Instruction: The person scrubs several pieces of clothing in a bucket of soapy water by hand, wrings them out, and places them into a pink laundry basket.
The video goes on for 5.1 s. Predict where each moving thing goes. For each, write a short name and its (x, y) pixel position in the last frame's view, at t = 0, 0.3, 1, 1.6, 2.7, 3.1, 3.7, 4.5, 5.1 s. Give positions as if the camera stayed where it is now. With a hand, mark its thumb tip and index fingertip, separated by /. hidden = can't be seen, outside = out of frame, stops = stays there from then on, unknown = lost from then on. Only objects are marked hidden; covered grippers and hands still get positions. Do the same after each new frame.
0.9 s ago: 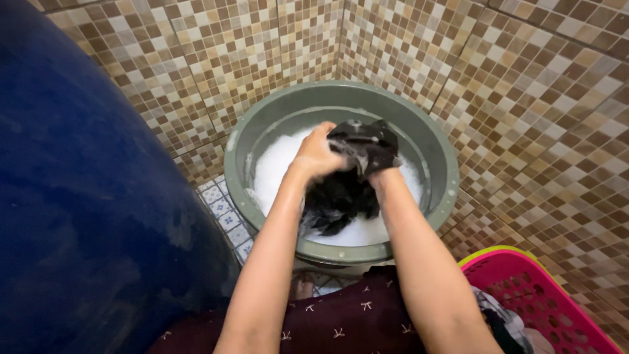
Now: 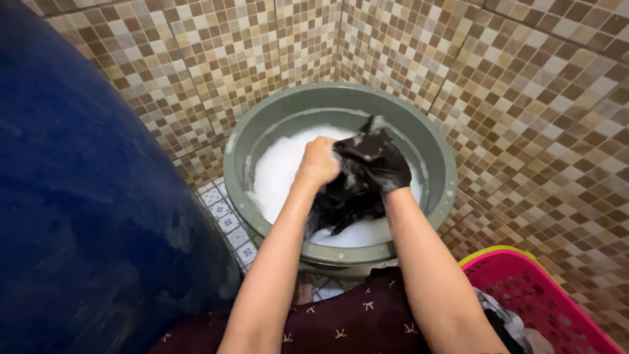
black garment: (360, 179) (356, 177) (350, 177) (364, 183) (370, 187) (361, 180) (333, 166) (320, 173) (335, 158)
left hand: (336, 158)/(342, 146) (343, 143)/(344, 132) (347, 145)/(347, 131) (347, 164)/(347, 160) (370, 173)/(377, 158) (343, 155)/(348, 137) (291, 150)/(277, 150) (301, 110)/(303, 125) (312, 102)/(317, 127)
right hand: (360, 148)/(360, 133) (351, 161)/(349, 141) (339, 162)/(340, 143) (357, 154)/(357, 138) (359, 165)/(358, 157) (346, 165)/(345, 161) (394, 112)/(389, 105) (332, 155)/(333, 146) (328, 164)/(328, 155)

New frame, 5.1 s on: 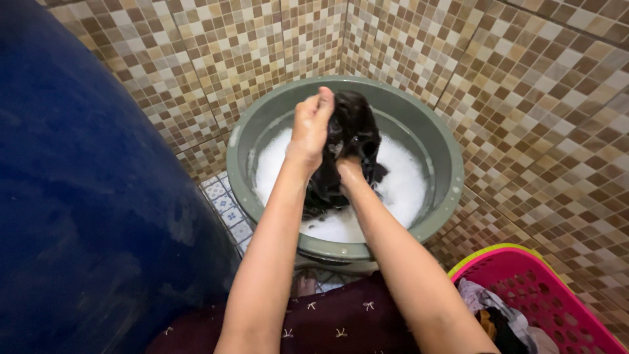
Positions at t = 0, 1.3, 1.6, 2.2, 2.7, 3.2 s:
black garment: (344, 148) (368, 130) (372, 128) (349, 144) (380, 141) (338, 175)
left hand: (322, 88)/(326, 114) (333, 188)/(300, 130) (318, 150)/(329, 142) (347, 111)/(343, 89) (315, 153)/(315, 151) (331, 143)/(327, 124)
right hand: (336, 153)/(337, 145) (425, 86)/(419, 77) (428, 82)/(423, 65) (363, 137)/(354, 138) (451, 85)/(441, 73) (342, 167)/(334, 167)

